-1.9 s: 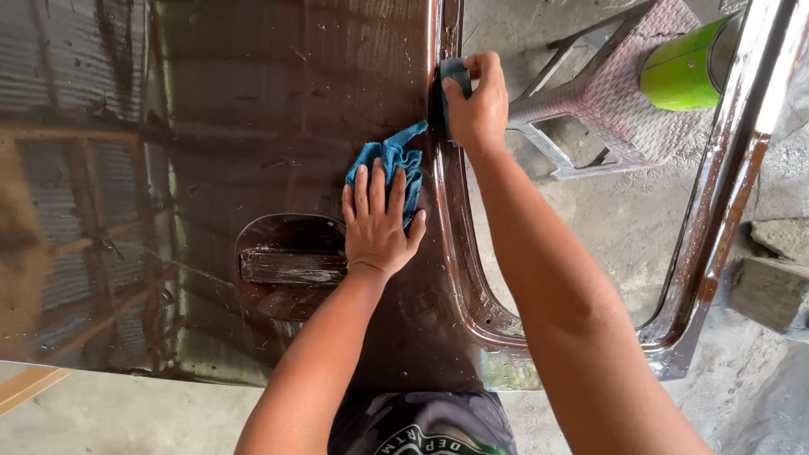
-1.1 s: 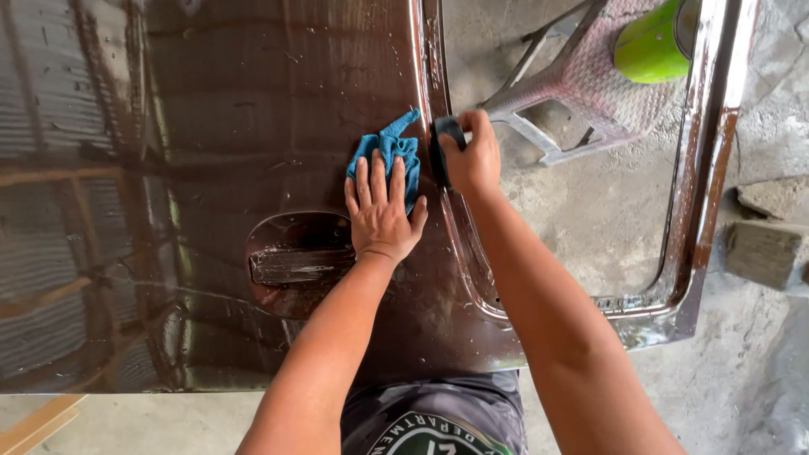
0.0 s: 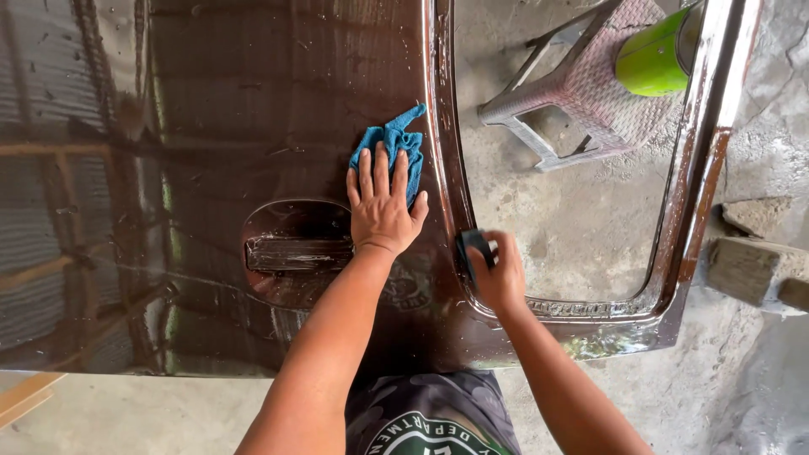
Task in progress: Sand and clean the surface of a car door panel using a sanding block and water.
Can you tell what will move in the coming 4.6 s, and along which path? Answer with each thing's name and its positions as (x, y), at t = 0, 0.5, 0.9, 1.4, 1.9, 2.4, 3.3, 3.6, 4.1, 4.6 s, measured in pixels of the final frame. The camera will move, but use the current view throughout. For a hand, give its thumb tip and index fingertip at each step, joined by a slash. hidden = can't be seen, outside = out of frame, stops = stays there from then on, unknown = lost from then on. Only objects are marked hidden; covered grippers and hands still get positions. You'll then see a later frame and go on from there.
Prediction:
dark sanding block: (474, 253) (452, 133) (477, 243) (467, 208) (451, 102) (464, 172) (451, 126) (464, 191) (499, 292) (547, 307)
blue cloth: (391, 152) (390, 153) (390, 151) (389, 150) (390, 150) (388, 151) (391, 152) (393, 151) (435, 141) (493, 299)
left hand: (421, 192)/(400, 151) (424, 194)/(401, 151) (422, 194)/(400, 152) (423, 192)/(400, 151) (424, 192)/(401, 150) (422, 194)/(400, 152) (424, 195)/(401, 150) (425, 193)/(404, 149) (466, 195)/(446, 144) (517, 351)/(499, 304)
right hand: (469, 249)/(484, 236) (450, 125)/(468, 112) (472, 241)/(487, 226) (463, 208)/(478, 194) (446, 96)/(466, 83) (457, 165)/(475, 155) (447, 120)/(465, 107) (462, 189)/(478, 175) (498, 295)/(509, 278) (546, 313)/(552, 295)

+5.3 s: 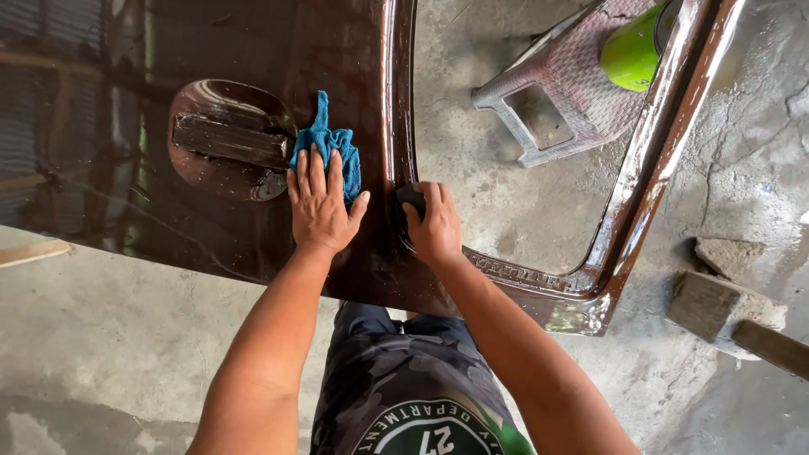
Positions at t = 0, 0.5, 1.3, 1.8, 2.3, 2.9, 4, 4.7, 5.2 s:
dark sanding block: (410, 201) (406, 171) (407, 155) (401, 61) (404, 126) (409, 160) (412, 50) (413, 48) (413, 21)
blue cloth: (325, 152) (333, 136) (342, 63) (345, 49) (349, 33) stops
left hand: (366, 191)/(332, 150) (369, 183)/(342, 138) (357, 95)/(347, 35) (362, 82)/(351, 20) (360, 66)/(351, 7) stops
right hand: (408, 204)/(418, 189) (402, 173)/(417, 159) (404, 153)/(421, 142) (399, 66)/(416, 54) (403, 121)/(420, 112) (405, 158)/(422, 145) (407, 45)/(427, 36) (410, 44)/(428, 35) (412, 17)/(432, 3)

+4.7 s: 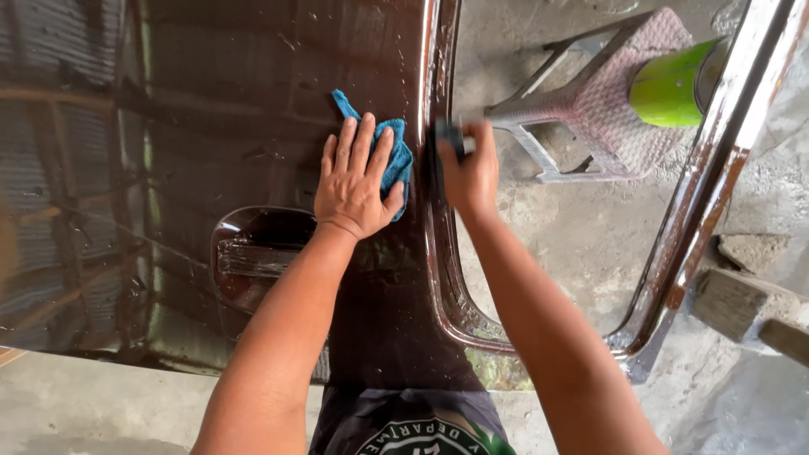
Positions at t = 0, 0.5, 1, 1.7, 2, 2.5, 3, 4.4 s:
dark sanding block: (447, 148) (446, 121) (471, 316) (476, 329) (461, 317) (543, 341) (536, 364) (390, 323)
blue cloth: (386, 149) (388, 149) (390, 156) (382, 261) (393, 293) (449, 276) (450, 333) (427, 344)
left hand: (398, 183)/(387, 128) (401, 182)/(390, 127) (401, 185)/(390, 129) (401, 287)/(381, 244) (414, 314)/(388, 278) (483, 309)/(464, 266) (455, 350)/(454, 313) (394, 316)/(372, 322)
right hand: (444, 145)/(462, 133) (444, 117)/(466, 104) (468, 316)/(482, 301) (477, 334)/(482, 315) (461, 317)/(466, 299) (539, 346)/(552, 323) (532, 351)/(539, 338) (410, 386)/(432, 352)

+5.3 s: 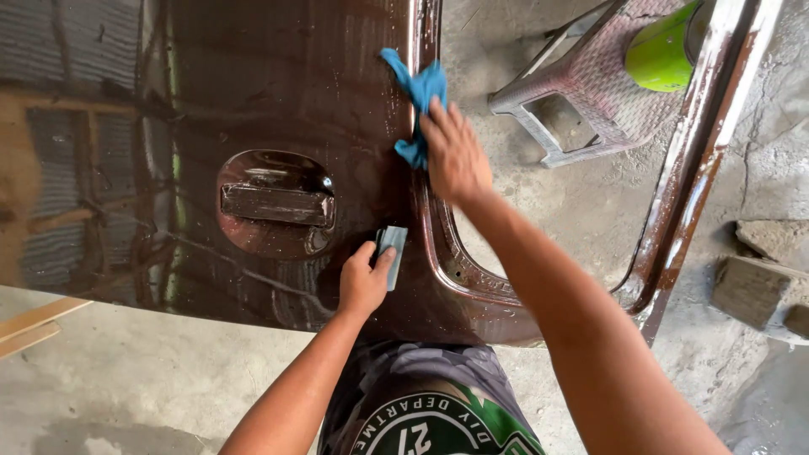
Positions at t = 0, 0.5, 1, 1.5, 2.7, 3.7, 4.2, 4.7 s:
dark sanding block: (392, 257) (411, 234) (425, 231) (461, 254) (449, 218) (440, 103) (442, 120) (445, 164)
blue cloth: (422, 104) (442, 270) (403, 280) (401, 245) (380, 117) (386, 105) (387, 96) (386, 93)
left hand: (394, 248)/(378, 261) (415, 227)/(400, 238) (427, 228)/(426, 234) (428, 267)/(408, 224) (393, 124)/(376, 78) (399, 120)/(384, 70) (398, 112)/(382, 63) (397, 113)/(381, 62)
right hand: (436, 148)/(424, 112) (459, 297)/(449, 278) (441, 239)/(444, 221) (457, 241)/(468, 233) (442, 208)/(461, 191) (436, 97)/(455, 76) (439, 106)/(455, 87) (440, 155)/(458, 136)

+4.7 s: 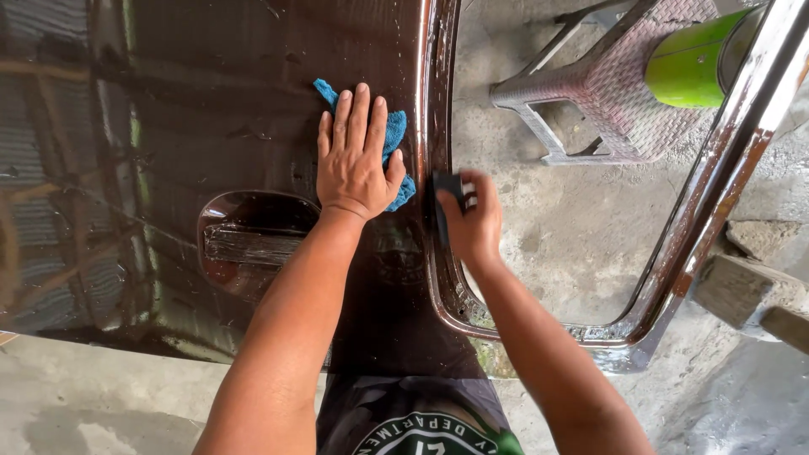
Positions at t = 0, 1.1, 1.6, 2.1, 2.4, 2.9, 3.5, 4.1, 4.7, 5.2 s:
dark sanding block: (447, 206) (449, 169) (454, 105) (453, 112) (446, 202) (445, 189) (445, 178) (449, 128) (449, 93) (447, 180)
left hand: (396, 153)/(379, 97) (398, 155)/(381, 98) (400, 156)/(383, 98) (399, 155)/(382, 97) (398, 152)/(379, 96) (396, 152)/(377, 96) (398, 151)/(377, 117) stops
right hand: (443, 196)/(463, 176) (446, 159)/(466, 137) (447, 95)/(474, 74) (447, 98)/(472, 81) (441, 192)/(462, 172) (439, 180)/(460, 163) (442, 166)/(462, 146) (447, 114)/(471, 93) (443, 84)/(469, 65) (444, 170)/(467, 152)

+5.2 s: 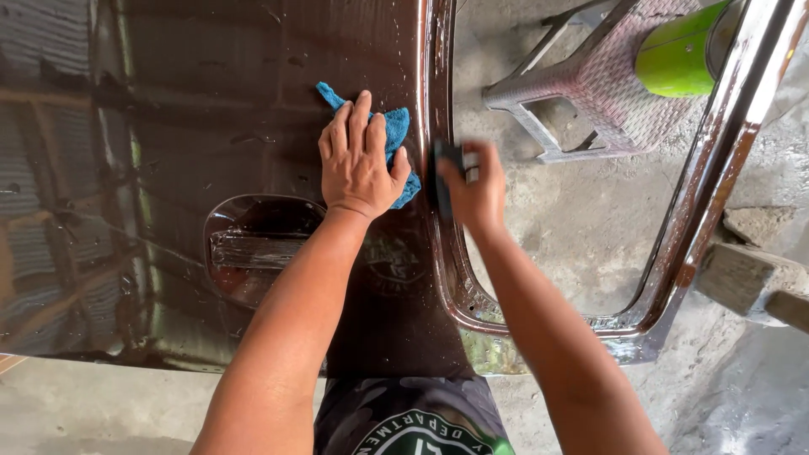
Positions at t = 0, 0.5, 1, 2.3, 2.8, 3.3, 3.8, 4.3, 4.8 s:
dark sanding block: (447, 174) (464, 272) (453, 246) (501, 319) (494, 318) (482, 312) (478, 297) (489, 291) (507, 304)
blue cloth: (387, 138) (389, 137) (390, 255) (403, 278) stops
left hand: (399, 150)/(378, 118) (399, 145)/(382, 113) (417, 282)/(388, 242) (430, 299)/(399, 266) stops
right hand: (444, 165)/(466, 146) (463, 264)/(477, 244) (450, 240)/(465, 219) (503, 325)/(498, 302) (495, 321)/(495, 303) (484, 316)/(483, 296) (478, 299)/(483, 280) (488, 294)/(496, 278) (500, 307)/(509, 289)

